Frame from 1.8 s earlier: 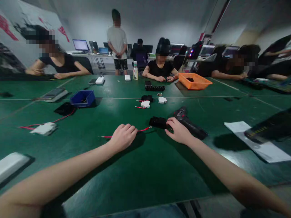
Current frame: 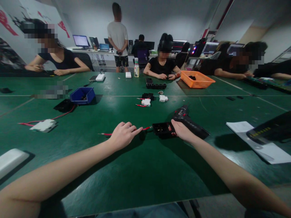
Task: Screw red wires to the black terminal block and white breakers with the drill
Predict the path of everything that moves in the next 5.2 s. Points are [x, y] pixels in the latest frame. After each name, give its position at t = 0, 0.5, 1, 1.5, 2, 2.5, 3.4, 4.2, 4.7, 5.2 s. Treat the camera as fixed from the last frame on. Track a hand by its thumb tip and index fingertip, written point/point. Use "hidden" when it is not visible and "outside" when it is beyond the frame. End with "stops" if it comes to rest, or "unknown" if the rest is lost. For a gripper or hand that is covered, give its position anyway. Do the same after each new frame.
black terminal block: [163, 130] [158, 131] [159, 131] [159, 130] [159, 130] [159, 130] [155, 130] [155, 130] [158, 127] [158, 127]
black cordless drill: [188, 121] [188, 121] [188, 121] [188, 121] [188, 121] [188, 121] [188, 121] [188, 121] [184, 116] [183, 117]
right hand: [170, 118]/[169, 129] [165, 121]/[166, 131] [169, 126]/[165, 124] [171, 128]/[169, 126] [172, 126]/[168, 125] [172, 126]/[170, 126] [152, 126]/[154, 126] [156, 121]/[159, 121] [181, 119]/[186, 115] [182, 123]/[185, 113]

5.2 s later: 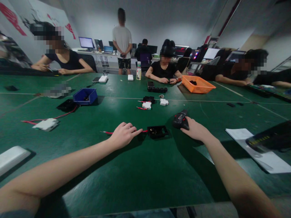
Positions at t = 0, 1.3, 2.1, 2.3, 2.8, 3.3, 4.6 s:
right hand: [181, 128]/[185, 118] [152, 140]/[150, 130] [155, 139]/[151, 130] [156, 138]/[152, 130] [157, 139]/[151, 129] [156, 139]/[151, 131] [158, 139]/[155, 128]

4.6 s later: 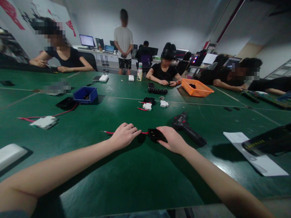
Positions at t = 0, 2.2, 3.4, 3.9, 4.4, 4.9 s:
black cordless drill: [187, 128] hidden [199, 140] stops
left hand: [135, 134]/[140, 131] [133, 133]/[134, 133] stops

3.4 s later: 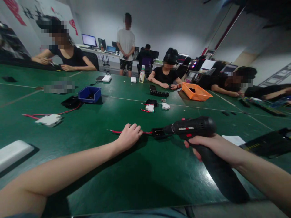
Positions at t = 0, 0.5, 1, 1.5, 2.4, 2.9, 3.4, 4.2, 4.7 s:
black cordless drill: [203, 141] [203, 142] [201, 142] [203, 142] [202, 142] [203, 142] [204, 142] [187, 129] [184, 127]
left hand: [139, 133]/[139, 133] [139, 133]/[140, 133] [139, 134]/[139, 133] [139, 133]/[139, 133] [140, 133]/[139, 133] [139, 133]/[140, 133] [139, 133]/[139, 133] [140, 133]/[144, 131] [146, 147]/[148, 146]
right hand: [187, 139]/[186, 146] [190, 142]/[191, 148] [189, 141]/[190, 148] [190, 142]/[190, 148] [189, 141]/[191, 148] [189, 141]/[192, 148] [190, 139]/[188, 146] [187, 136]/[183, 119] [186, 133]/[183, 118]

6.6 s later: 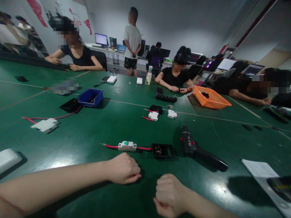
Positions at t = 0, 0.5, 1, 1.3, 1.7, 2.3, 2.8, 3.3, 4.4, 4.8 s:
left hand: [139, 177]/[133, 176] [140, 177]/[133, 176] [141, 177]/[132, 176] [141, 177]/[132, 177] [141, 178]/[132, 177] [140, 177]/[132, 176] [140, 177]/[132, 176] [146, 178]/[138, 178] [150, 154]/[155, 148] [149, 151]/[154, 146]
right hand: [157, 200]/[165, 205] [151, 193]/[158, 199] [149, 193]/[156, 199] [149, 194]/[157, 200] [149, 194]/[158, 200] [149, 194]/[158, 201] outside outside outside outside

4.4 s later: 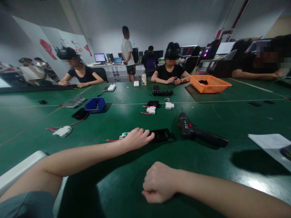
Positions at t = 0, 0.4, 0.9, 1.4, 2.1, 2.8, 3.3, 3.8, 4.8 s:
black terminal block: [161, 135] [158, 134] [146, 124] [123, 117] [119, 117] [119, 117] [117, 115] stops
white breaker with two red wires: [126, 137] [126, 137] [116, 133] [106, 137] [104, 140] [104, 141] [104, 139] stops
short red wire: [145, 113] [145, 113] [145, 113] [145, 113] [145, 113] [145, 113] [145, 113] [145, 113] [144, 151]
left hand: [148, 140]/[152, 134] [147, 138]/[151, 133] [139, 131]/[139, 127] [120, 121]/[117, 121] [117, 121]/[113, 122] [117, 123]/[121, 115] [116, 121]/[118, 113] stops
right hand: [145, 193]/[154, 192] [145, 194]/[155, 192] [145, 193]/[155, 192] [145, 193]/[155, 192] [145, 194]/[155, 191] [144, 193]/[155, 191] [178, 136]/[177, 129] [179, 121]/[180, 115] [151, 153]/[147, 148]

